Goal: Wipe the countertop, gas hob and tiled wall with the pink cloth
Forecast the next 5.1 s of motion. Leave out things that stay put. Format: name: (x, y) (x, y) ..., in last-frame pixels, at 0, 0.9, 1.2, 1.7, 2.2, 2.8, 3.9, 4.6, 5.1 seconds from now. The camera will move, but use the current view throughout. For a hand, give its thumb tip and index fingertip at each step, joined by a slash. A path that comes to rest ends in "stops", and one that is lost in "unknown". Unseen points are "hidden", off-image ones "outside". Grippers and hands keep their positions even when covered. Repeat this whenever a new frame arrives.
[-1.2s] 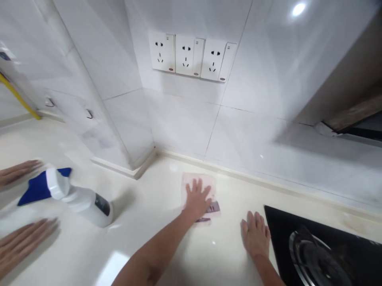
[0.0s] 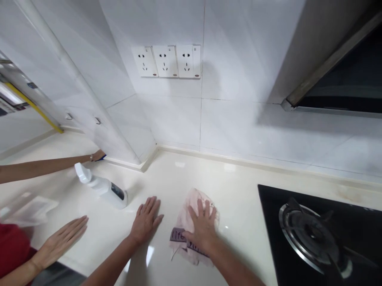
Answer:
pink cloth with purple print: (195, 227) (198, 169) (199, 156) (164, 152) (223, 162) (204, 164) (154, 181) (200, 163) (236, 172)

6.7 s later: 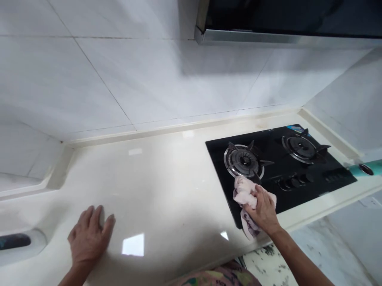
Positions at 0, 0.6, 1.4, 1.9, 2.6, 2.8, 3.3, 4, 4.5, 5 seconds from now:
pink cloth with purple print: (252, 203) (219, 201) (228, 215) (178, 162) (112, 95) (131, 131) outside (205, 96) (94, 59) outside
left hand: (108, 216)/(100, 207) (108, 215)/(101, 206) (107, 218)/(101, 209) (107, 221)/(102, 211) (110, 224)/(103, 212) (110, 224)/(103, 213) (110, 223)/(103, 212) (112, 223)/(103, 212) (111, 223)/(101, 213) (109, 225)/(100, 214)
right hand: (244, 204)/(247, 196) (223, 207)/(226, 197) (222, 227)/(218, 214) (175, 151)/(177, 146) (109, 103)/(91, 86) (119, 135)/(114, 129) outside (195, 96)/(219, 89) (82, 83)/(57, 48) outside

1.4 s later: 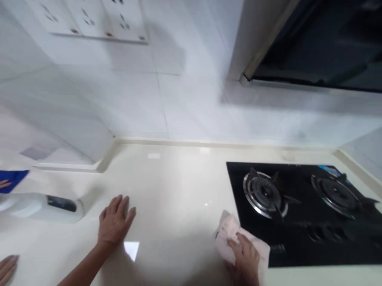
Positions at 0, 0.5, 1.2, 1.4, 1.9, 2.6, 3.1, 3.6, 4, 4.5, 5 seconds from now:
pink cloth with purple print: (241, 245) (202, 173) (164, 109) (168, 138) (218, 18) (235, 120) (163, 85) (86, 74) (93, 90) (128, 144) (170, 150)
left hand: (130, 208)/(127, 198) (128, 211)/(126, 200) (129, 214)/(127, 201) stops
right hand: (232, 258)/(229, 240) (203, 163)/(203, 159) (160, 114)/(153, 101) (158, 139)/(156, 134) (191, 51)/(208, 16) (226, 119)/(250, 116) (149, 98)/(144, 77) (83, 94)/(60, 73) (92, 104)/(73, 93) (123, 150)/(113, 148) (172, 156)/(164, 150)

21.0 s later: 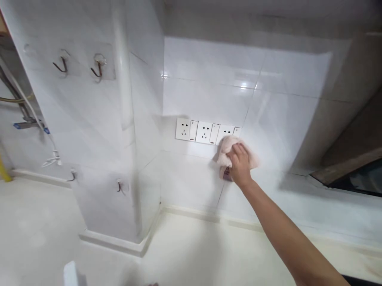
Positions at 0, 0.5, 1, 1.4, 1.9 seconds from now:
pink cloth with purple print: (235, 156) (237, 156) (257, 140) (243, 164) (223, 161)
right hand: (231, 156)/(226, 152) (235, 155)/(228, 148) (249, 142)/(251, 127) (238, 166)/(232, 159) (218, 159)/(214, 156)

